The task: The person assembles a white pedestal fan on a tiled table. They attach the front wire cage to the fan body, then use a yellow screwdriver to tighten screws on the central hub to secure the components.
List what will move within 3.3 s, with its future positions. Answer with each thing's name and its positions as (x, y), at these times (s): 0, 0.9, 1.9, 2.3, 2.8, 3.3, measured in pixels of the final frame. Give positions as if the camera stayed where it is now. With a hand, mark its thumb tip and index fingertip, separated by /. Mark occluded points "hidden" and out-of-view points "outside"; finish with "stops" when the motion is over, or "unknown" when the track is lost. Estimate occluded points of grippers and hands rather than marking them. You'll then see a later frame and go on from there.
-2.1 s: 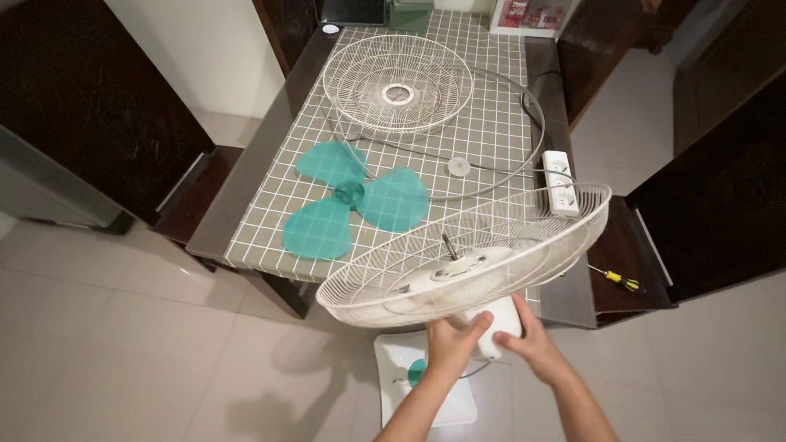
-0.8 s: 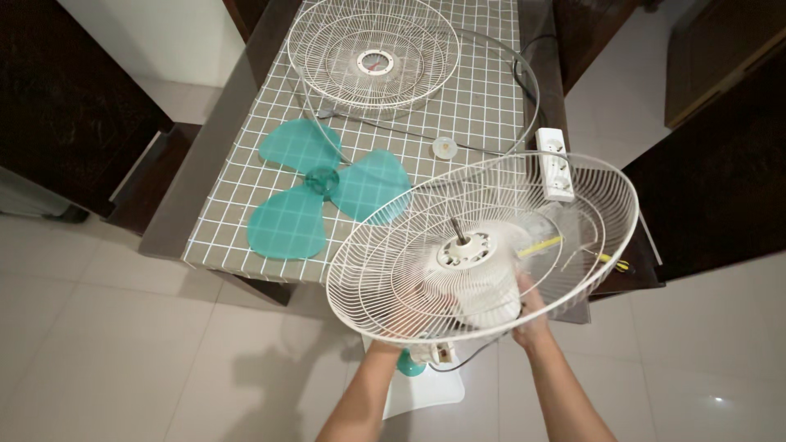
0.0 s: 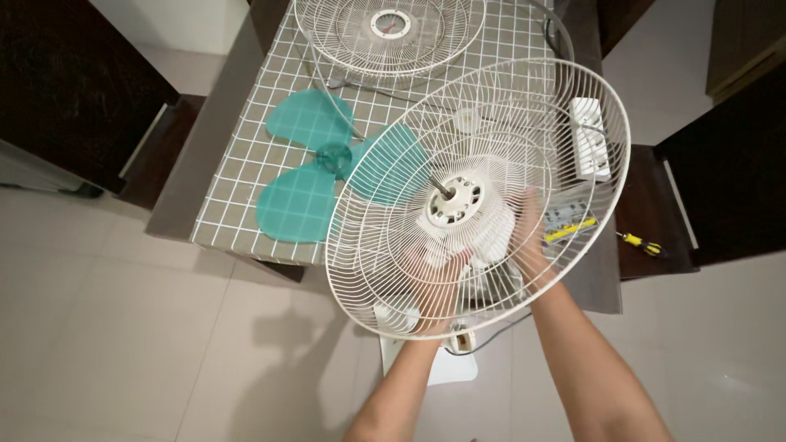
white rear wire fan guard: (473, 200) (484, 209) (493, 191) stops
white fan motor housing: (473, 219) (483, 247) (488, 221) stops
white plastic lock nut: (453, 198) (462, 223) (477, 200) stops
left hand: (456, 246)/(449, 235) (458, 266)/(451, 255) (476, 349)/(459, 313) (475, 348)/(465, 319) (406, 285)/(407, 258) (414, 270)/(403, 236)
right hand: (533, 189)/(505, 187) (463, 326)/(457, 329) (474, 314)/(464, 322) (476, 312)/(466, 319) (476, 306)/(467, 315) (482, 290)/(471, 278)

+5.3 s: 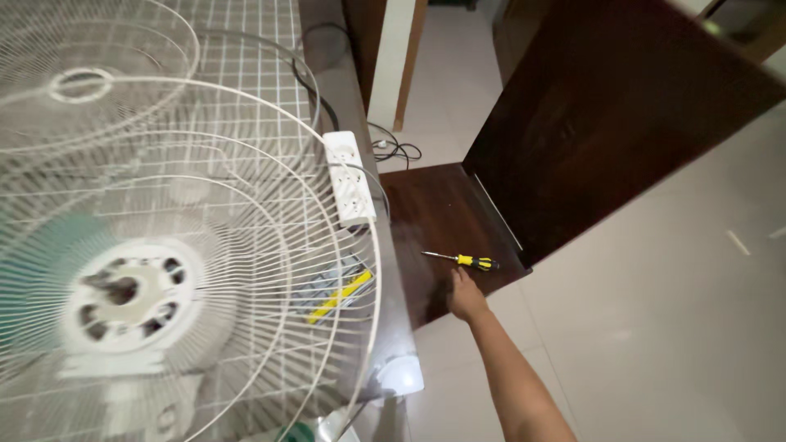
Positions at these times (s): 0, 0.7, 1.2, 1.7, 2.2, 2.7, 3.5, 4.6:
white rear wire fan guard: hidden hidden (344, 277) (382, 289) (340, 265) (320, 245) (307, 277) (277, 324)
yellow and black screwdriver: (465, 260) (499, 262) (649, 325) (483, 258) (306, 165) outside (261, 134) hidden
right hand: (451, 293)/(455, 267) (495, 284)/(499, 277) (624, 353)/(619, 352) (535, 307)/(558, 293) (485, 259)/(507, 249) (485, 222)/(508, 206) (482, 298)/(514, 282) outside/(288, 381)

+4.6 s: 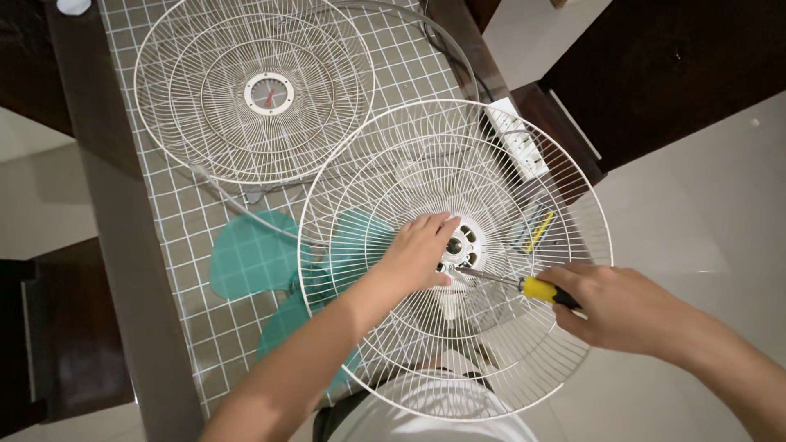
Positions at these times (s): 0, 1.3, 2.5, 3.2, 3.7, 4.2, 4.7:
yellow and black screwdriver: (528, 286) (628, 175) (463, 221) (663, 183) (539, 238) (504, 245) (504, 245)
left hand: (448, 284)/(455, 219) (313, 185)/(343, 188) (434, 247)/(446, 244) (287, 245)/(295, 230) (438, 271)/(440, 223) (445, 268)/(447, 215) (447, 270)/(450, 210)
right hand: (556, 311)/(537, 276) (622, 219)/(644, 198) (462, 273)/(470, 234) (620, 220)/(635, 214) (540, 245)/(530, 240) (625, 238)/(625, 233) (440, 263)/(467, 226)

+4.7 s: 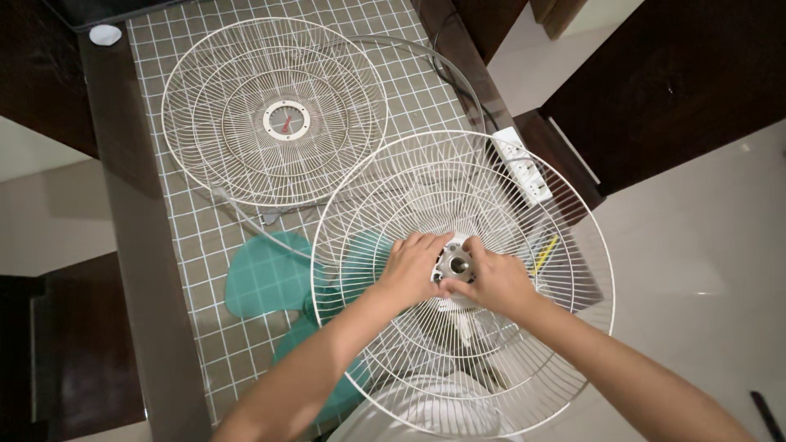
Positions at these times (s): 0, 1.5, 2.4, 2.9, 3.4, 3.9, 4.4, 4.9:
left hand: (447, 295)/(451, 235) (446, 298)/(448, 232) (448, 295)/(445, 253) (447, 295)/(448, 255) (449, 294)/(445, 252) (447, 295)/(446, 245) (447, 294)/(443, 257) (446, 294)/(443, 246)
right hand: (441, 288)/(468, 251) (445, 278)/(454, 255) (457, 286)/(466, 250) (477, 264)/(473, 245) (479, 268)/(478, 242) (469, 285)/(474, 237) (493, 267)/(478, 233) (483, 280)/(478, 235)

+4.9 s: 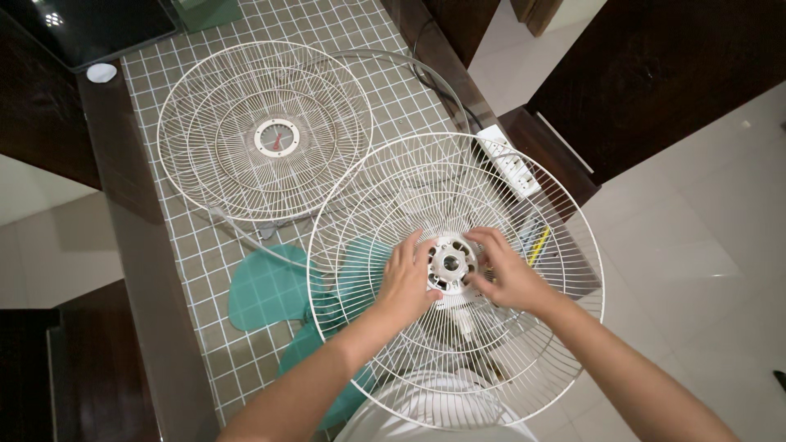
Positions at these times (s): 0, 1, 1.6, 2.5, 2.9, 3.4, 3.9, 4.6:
white rear wire fan guard: (456, 276) (455, 273) (451, 273) (453, 268) (457, 263) (453, 259) (458, 242) (373, 117)
white plastic lock nut: (451, 263) (449, 261) (454, 264) (262, 287) (297, 246) hidden hidden (308, 262)
left hand: (442, 296)/(433, 250) (439, 293)/(431, 247) (446, 280)/(446, 241) (254, 288)/(250, 276) (294, 248)/(275, 240) (287, 246)/(315, 227) (280, 235)/(293, 213) (262, 210)/(234, 176)
right hand: (476, 279)/(466, 236) (476, 269)/(464, 233) (459, 263)/(458, 248) (569, 217)/(572, 208) (575, 218)/(567, 214) (579, 211)/(569, 204) (606, 176)/(591, 172) (523, 73)/(518, 75)

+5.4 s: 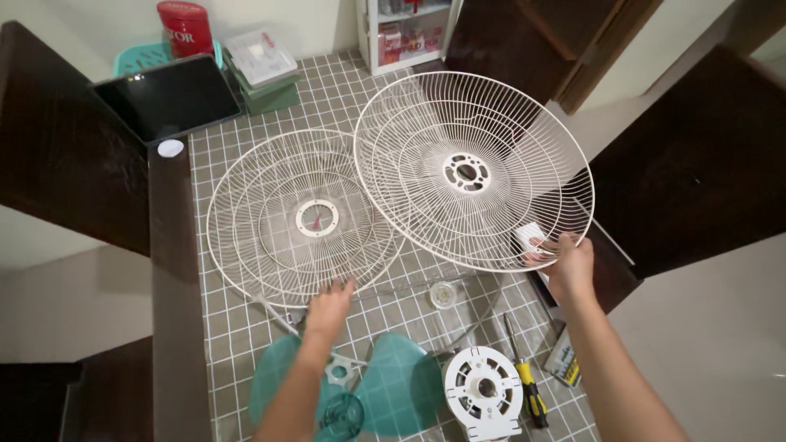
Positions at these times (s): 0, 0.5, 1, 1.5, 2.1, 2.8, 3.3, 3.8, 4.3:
white rear wire fan guard: (470, 172) (429, 143) (419, 137) (415, 144) stops
white front wire fan guard with logo: (309, 217) (273, 203) (280, 204) stops
white plastic lock nut: (343, 372) (343, 372) (343, 372) (343, 372) (343, 372) (354, 362) (412, 324) (426, 324) (426, 324)
thin grey guard rim ring: (375, 255) (344, 247) (354, 252) (354, 249) (361, 248) (347, 250) stops
left hand: (337, 298)/(349, 276) (287, 286)/(300, 268) (292, 288)/(302, 272) (296, 320)/(293, 312) (309, 371)/(308, 363) (350, 357)/(348, 348) (407, 325)/(402, 316) (413, 340)/(408, 321) (447, 365)/(451, 354)
right hand: (565, 233)/(560, 235) (490, 196)/(483, 199) (465, 181)/(461, 185) (449, 238)/(443, 231) (467, 267)/(462, 269) (540, 323)/(534, 320) (507, 329)/(506, 325) (621, 362)/(617, 356) (605, 388)/(609, 380)

